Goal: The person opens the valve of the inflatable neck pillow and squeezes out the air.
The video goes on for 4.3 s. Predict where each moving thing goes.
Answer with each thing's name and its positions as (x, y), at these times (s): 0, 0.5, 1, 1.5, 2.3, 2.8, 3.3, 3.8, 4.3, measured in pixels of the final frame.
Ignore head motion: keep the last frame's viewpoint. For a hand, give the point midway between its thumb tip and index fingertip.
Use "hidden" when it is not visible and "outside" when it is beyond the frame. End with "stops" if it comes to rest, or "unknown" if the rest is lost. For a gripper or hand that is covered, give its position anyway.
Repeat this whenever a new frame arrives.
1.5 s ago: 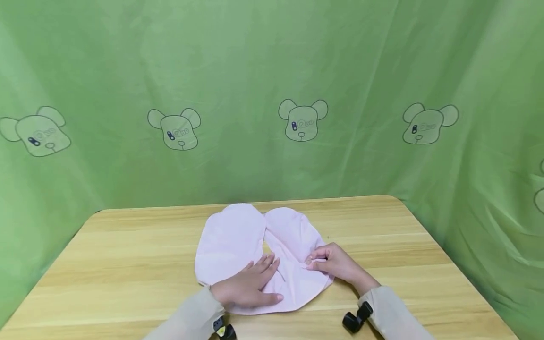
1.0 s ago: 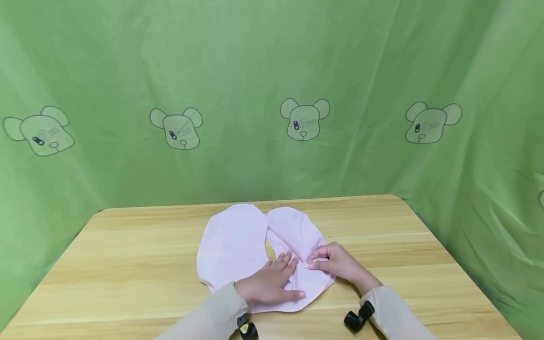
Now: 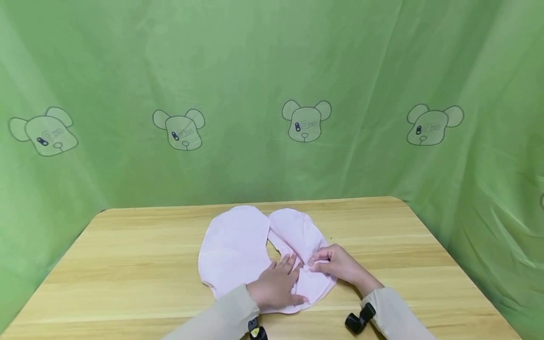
left hand: (317, 279) (314, 263) (317, 223) (320, 223) (320, 229) (320, 231) unknown

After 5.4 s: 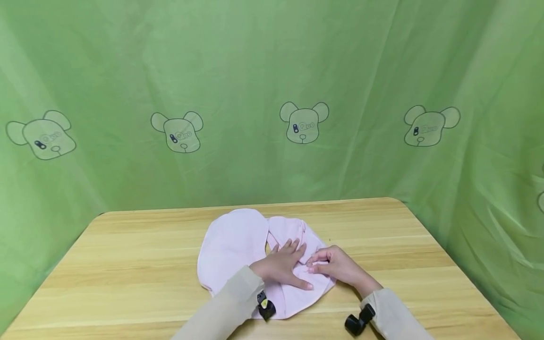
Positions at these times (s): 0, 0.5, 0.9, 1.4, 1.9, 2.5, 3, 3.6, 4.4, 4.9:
right hand: (320, 265) (321, 266) (321, 266) (322, 258) (335, 236) (326, 229) (325, 231) (326, 233) (344, 230) (342, 230)

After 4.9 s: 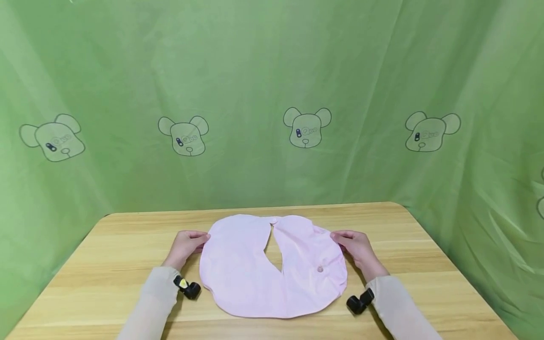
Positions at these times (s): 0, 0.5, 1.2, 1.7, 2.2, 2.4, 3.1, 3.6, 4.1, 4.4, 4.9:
left hand: (223, 235) (219, 237) (220, 231) (223, 223) (226, 225) (226, 225) (225, 225) (224, 225) (223, 225) (223, 226) (218, 231)
right hand: (343, 233) (349, 236) (342, 227) (330, 226) (327, 229) (326, 231) (329, 230) (334, 227) (343, 224) (338, 223) (347, 230)

